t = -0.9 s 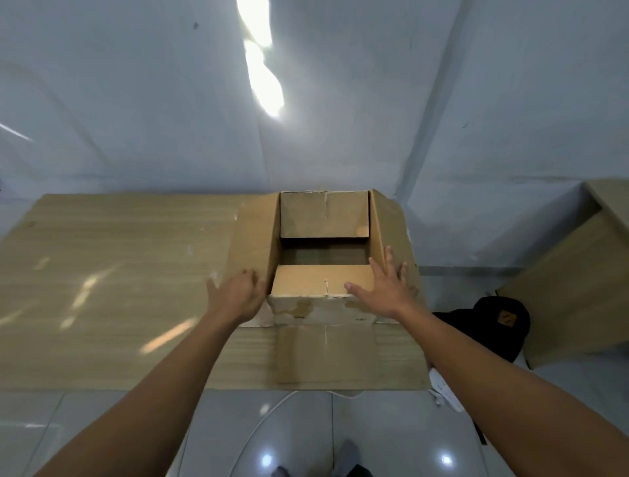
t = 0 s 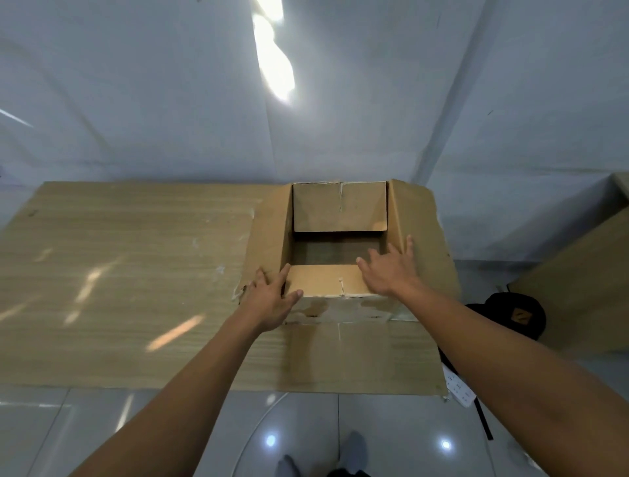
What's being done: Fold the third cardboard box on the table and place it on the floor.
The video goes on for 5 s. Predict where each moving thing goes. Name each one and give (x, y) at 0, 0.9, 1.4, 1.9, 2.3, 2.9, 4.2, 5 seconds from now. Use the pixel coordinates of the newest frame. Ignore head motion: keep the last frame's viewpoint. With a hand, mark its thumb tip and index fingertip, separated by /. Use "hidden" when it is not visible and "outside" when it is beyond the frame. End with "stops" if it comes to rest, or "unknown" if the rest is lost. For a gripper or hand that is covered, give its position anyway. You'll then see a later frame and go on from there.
brown cardboard box: (340, 252) (340, 258) (347, 261) (349, 258) (353, 242) (352, 243) (351, 247) (345, 249)
left hand: (301, 288)/(286, 263) (299, 316)/(285, 253) (334, 304)/(300, 246) (323, 262)/(295, 238) (322, 262)/(288, 236) (308, 253)/(275, 237) (282, 223)/(299, 244) (359, 200)/(370, 222)
right hand: (359, 255)/(371, 251) (371, 313)/(374, 295) (371, 242)/(367, 185) (376, 221)/(354, 174) (370, 149)/(372, 153) (380, 164)/(394, 156) (409, 224)/(403, 233) (355, 208)/(347, 214)

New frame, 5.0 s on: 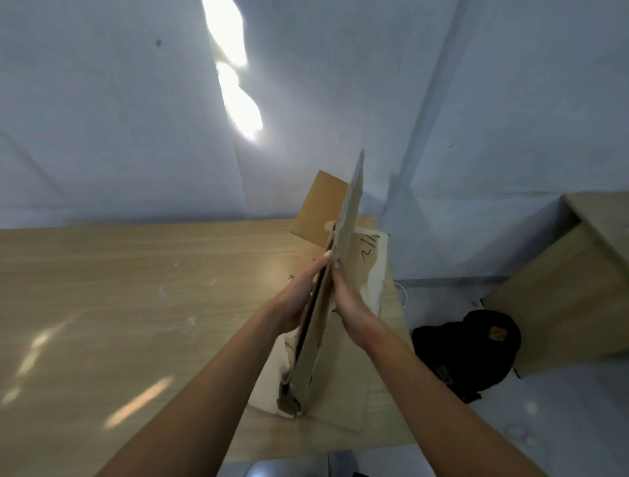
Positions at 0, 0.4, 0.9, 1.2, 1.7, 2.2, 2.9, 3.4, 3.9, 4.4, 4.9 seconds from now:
brown cardboard box: (324, 300) (316, 298) (277, 307) (251, 325) (281, 380) (90, 440) outside outside outside outside outside
left hand: (336, 251)/(349, 269) (310, 270)/(315, 261) (233, 301)/(247, 291) (178, 337)/(203, 315) (189, 387)/(198, 387) outside outside outside outside outside outside
right hand: (332, 256)/(324, 258) (338, 280)/(349, 276) (372, 303)/(341, 324) (353, 300)/(331, 312) (342, 311)/(339, 297) (173, 330)/(180, 308) outside outside outside outside outside

